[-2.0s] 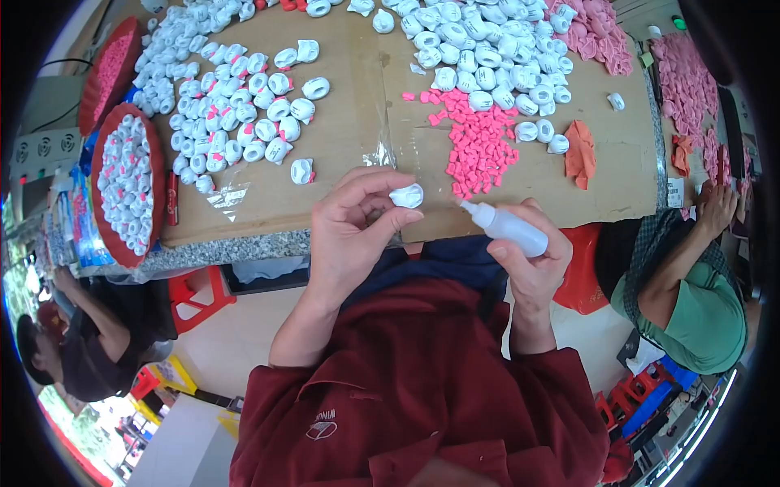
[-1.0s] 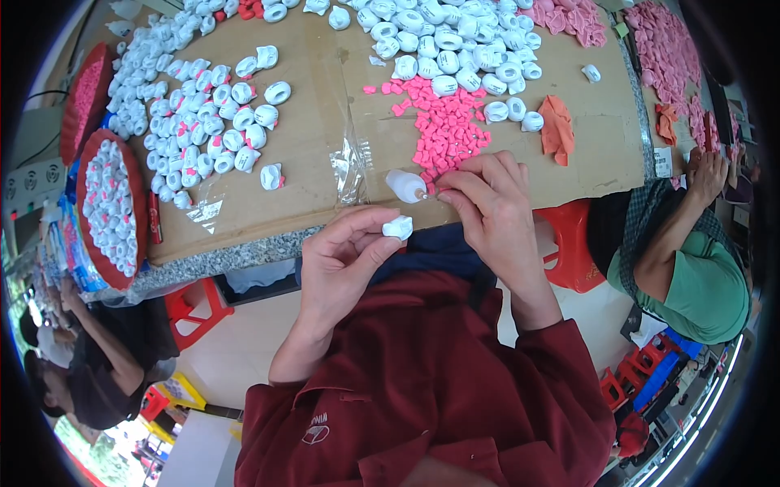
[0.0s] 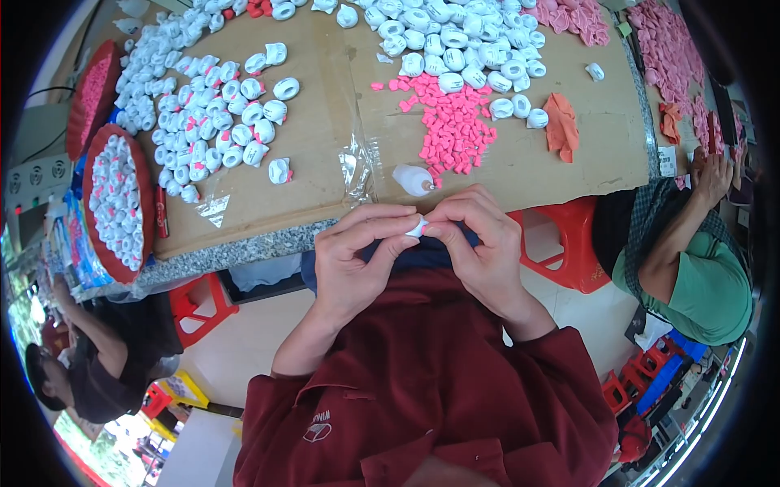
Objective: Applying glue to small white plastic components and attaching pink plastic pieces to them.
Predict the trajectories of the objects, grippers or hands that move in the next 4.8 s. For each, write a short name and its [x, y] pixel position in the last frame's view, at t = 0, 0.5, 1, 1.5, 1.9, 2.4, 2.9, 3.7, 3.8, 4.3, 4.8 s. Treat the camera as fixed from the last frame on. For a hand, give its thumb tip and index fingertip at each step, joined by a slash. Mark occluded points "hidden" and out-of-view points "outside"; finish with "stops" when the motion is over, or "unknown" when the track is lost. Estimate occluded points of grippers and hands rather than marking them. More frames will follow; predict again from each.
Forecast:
translucent glue bottle: [413, 180] [418, 179] [426, 182] [448, 188] [489, 209] [489, 224] [481, 222] [475, 198] [455, 193] [411, 177] [411, 177]
white plastic component: [416, 226] [316, 130] stops
white plastic component: hidden hidden hidden [379, 89] [381, 181] [378, 190] [383, 187] [374, 194] [373, 203] [380, 218] [403, 219]
small pink plastic piece: hidden hidden hidden hidden hidden hidden hidden hidden hidden [445, 197] [443, 219]
left hand: [408, 238]/[413, 221] [402, 60]/[394, 33] [414, 31]/[397, 9] [382, 102]/[384, 66] [374, 194]/[381, 157] [366, 203]/[373, 166] [372, 198]/[378, 164] [365, 205]/[370, 172] [368, 214]/[369, 184] [373, 230]/[372, 201] [396, 231]/[394, 202]
right hand: [432, 225]/[436, 218] [416, 197]/[431, 164] [424, 196]/[438, 168] [436, 196]/[450, 168] [473, 229]/[492, 181] [469, 241]/[479, 198] [466, 235]/[470, 197] [461, 217]/[472, 175] [441, 206]/[450, 170] [461, 200]/[465, 190] [450, 216]/[457, 209]

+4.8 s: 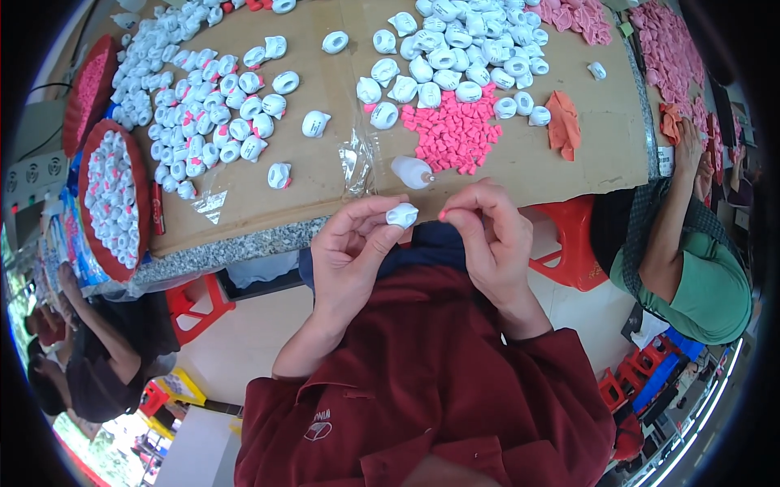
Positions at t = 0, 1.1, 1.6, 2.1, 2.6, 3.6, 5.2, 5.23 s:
translucent glue bottle: [412, 172] [412, 172] [412, 172] [412, 172] [460, 200] [467, 212] [412, 177] [412, 177]
white plastic component: [335, 41] [335, 41] [335, 41] [335, 41] [338, 144] [359, 184] [391, 219] [393, 221]
small pink plastic piece: [442, 215] [427, 220] hidden hidden hidden hidden hidden hidden
left hand: [395, 228]/[394, 197] [412, 225]/[416, 204] [341, 155]/[343, 118] [283, 79]/[275, 56] [346, 159]/[341, 126] [366, 199]/[350, 153] [390, 237]/[384, 205] [390, 237]/[385, 205]
right hand: [450, 213]/[457, 205] [436, 217]/[437, 210] [461, 193]/[452, 185] [424, 204]/[437, 170] [447, 218]/[458, 173] [453, 229]/[457, 195] [454, 182]/[455, 170] [454, 182]/[455, 169]

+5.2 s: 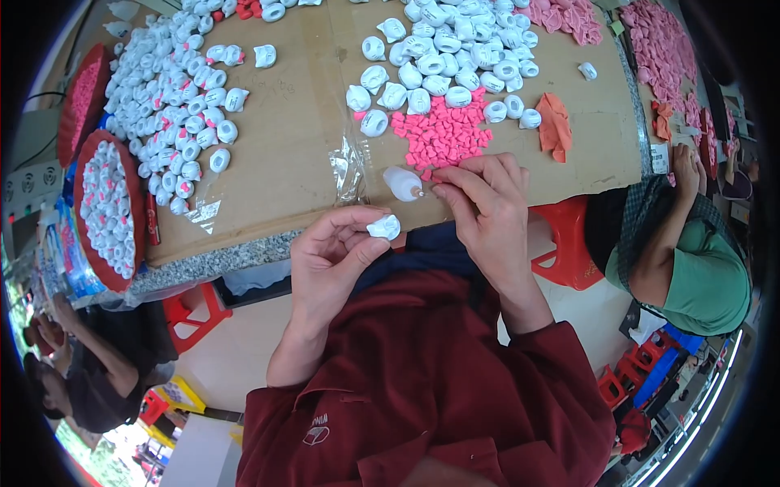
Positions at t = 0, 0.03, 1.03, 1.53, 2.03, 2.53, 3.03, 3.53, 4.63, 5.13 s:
translucent glue bottle: [403, 184] [403, 184] [403, 184] [403, 184] [403, 184] [477, 211] [465, 220] [464, 219] [405, 188] [405, 188]
white plastic component: [384, 226] [386, 228] [410, 236] [391, 235] [359, 187] [326, 138] stops
white plastic component: [374, 123] [374, 123] [374, 123] [374, 123] [374, 123] [366, 168] [363, 187] [358, 184] [380, 221] [409, 234]
small pink plastic piece: hidden hidden [421, 232] [398, 230] [357, 187] [317, 146] stops
left hand: [383, 244]/[376, 212] [384, 243]/[377, 212] [408, 248]/[412, 224] [390, 243]/[392, 222] [334, 156]/[331, 135] [361, 181]/[360, 152] [347, 199]/[351, 171] [342, 197]/[345, 169] [370, 233]/[369, 208] [405, 247]/[404, 223]
right hand: [446, 187]/[447, 175] [446, 187]/[447, 174] [425, 239]/[432, 224] [406, 234]/[413, 225] [411, 201]/[427, 171] [455, 231]/[476, 184] [445, 237]/[452, 197] [445, 236]/[451, 195] [447, 191]/[443, 183] [430, 237]/[435, 227]

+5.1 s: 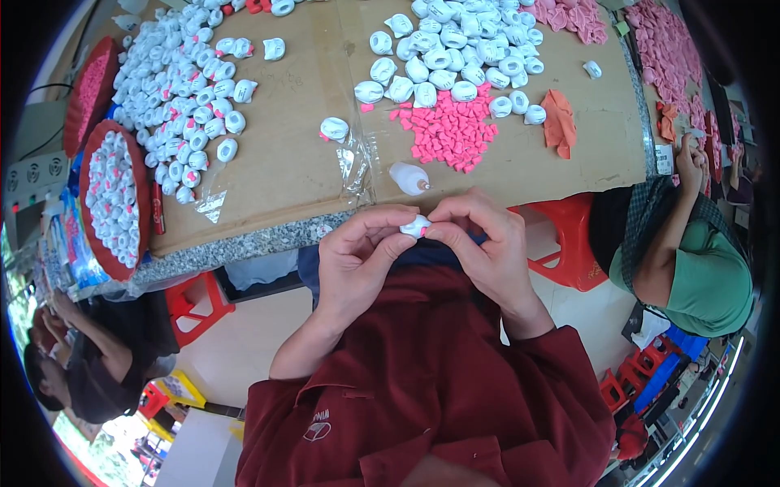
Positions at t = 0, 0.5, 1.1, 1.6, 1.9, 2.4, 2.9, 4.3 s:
translucent glue bottle: [409, 179] [409, 179] [452, 192] [473, 215] [477, 216] [474, 213] [410, 176] [408, 175]
white plastic component: [414, 226] [385, 218] [356, 168] [331, 126] stops
white plastic component: [368, 91] [368, 91] [371, 97] [374, 185] [375, 183] [373, 185] [369, 205] [417, 227]
small pink plastic piece: [424, 230] [391, 222] [364, 168] [341, 123] [341, 123] [341, 123] hidden hidden
left hand: [410, 240]/[409, 215] [372, 225]/[371, 211] [364, 119]/[371, 88] [375, 202]/[373, 165] [373, 200]/[374, 167] [374, 201]/[371, 165] [367, 221]/[365, 189] [412, 239]/[415, 218]
right hand: [435, 230]/[441, 220] [409, 220]/[414, 218] [435, 200]/[450, 170] [455, 233]/[462, 194] [459, 231]/[464, 196] [457, 230]/[463, 195] [416, 193]/[422, 164] [438, 225]/[438, 216]

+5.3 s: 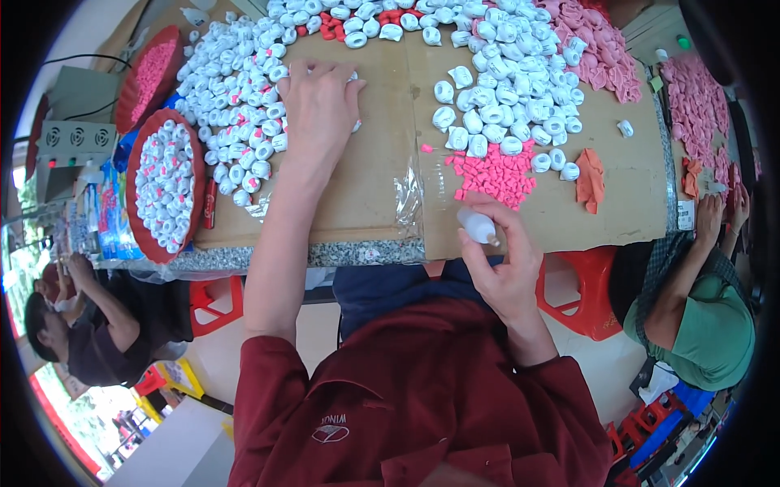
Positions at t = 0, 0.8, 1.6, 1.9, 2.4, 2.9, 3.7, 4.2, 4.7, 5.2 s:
translucent glue bottle: [478, 225] [509, 245] [502, 231] [455, 210] [453, 209] [453, 209] [453, 209] [453, 209] [523, 237] [508, 252]
white plastic component: [352, 78] [423, 212] [409, 219] [410, 236] [434, 253] [448, 252] [458, 257] [406, 193] [353, 132] [353, 132]
white plastic component: [444, 118] [444, 118] [444, 118] [444, 118] [444, 118] [444, 118] [444, 118] [444, 118] [429, 155] [419, 212]
small pink plastic piece: hidden hidden hidden hidden hidden [492, 226] [466, 257] [414, 189] [360, 125] [360, 125]
left hand: [353, 86]/[353, 68] [425, 229]/[425, 192] [413, 237]/[412, 204] [410, 252]/[408, 218] [433, 268]/[430, 239] [444, 266]/[448, 235] [455, 264]/[461, 245] [405, 151]/[407, 130] [424, 161]/[429, 132] [409, 222]/[414, 194]
right hand: [469, 235]/[481, 205] [490, 254]/[497, 219] [481, 240]/[497, 202] [456, 226]/[467, 198] [520, 222]/[522, 214] [506, 229]/[508, 220] [472, 257]/[476, 251] [458, 229]/[475, 202] [500, 249]/[522, 213] [491, 263]/[498, 231]

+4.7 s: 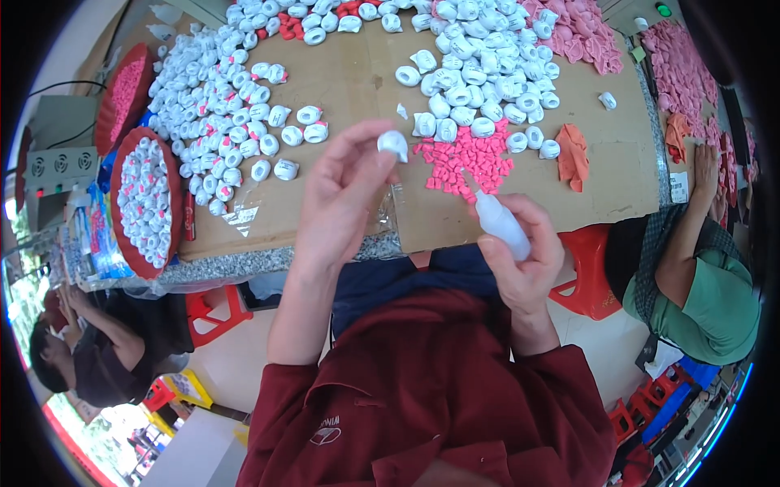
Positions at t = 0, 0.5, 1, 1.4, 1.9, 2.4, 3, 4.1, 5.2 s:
translucent glue bottle: [501, 224] [485, 241] [485, 240] [486, 236] [434, 208] [433, 207] [433, 207] [433, 207] [488, 234]
white plastic component: [392, 146] [389, 206] [388, 207] [388, 208] [389, 233] [413, 246] [421, 240] [367, 186] [338, 171]
white plastic component: [424, 124] [424, 124] [424, 124] [424, 124] [424, 124] [424, 124] [424, 124] [424, 124] [398, 201]
small pink plastic piece: hidden hidden hidden hidden hidden [461, 202] [461, 226] hidden hidden
left hand: [387, 152]/[392, 122] [380, 217]/[383, 187] unknown
right hand: [479, 238]/[499, 198] [469, 253]/[475, 218] [469, 250]/[475, 218] [468, 250]/[478, 215] [438, 222]/[444, 194] [481, 209]/[482, 200] [471, 229]/[471, 221] [449, 236]/[460, 223] [470, 247]/[481, 214]

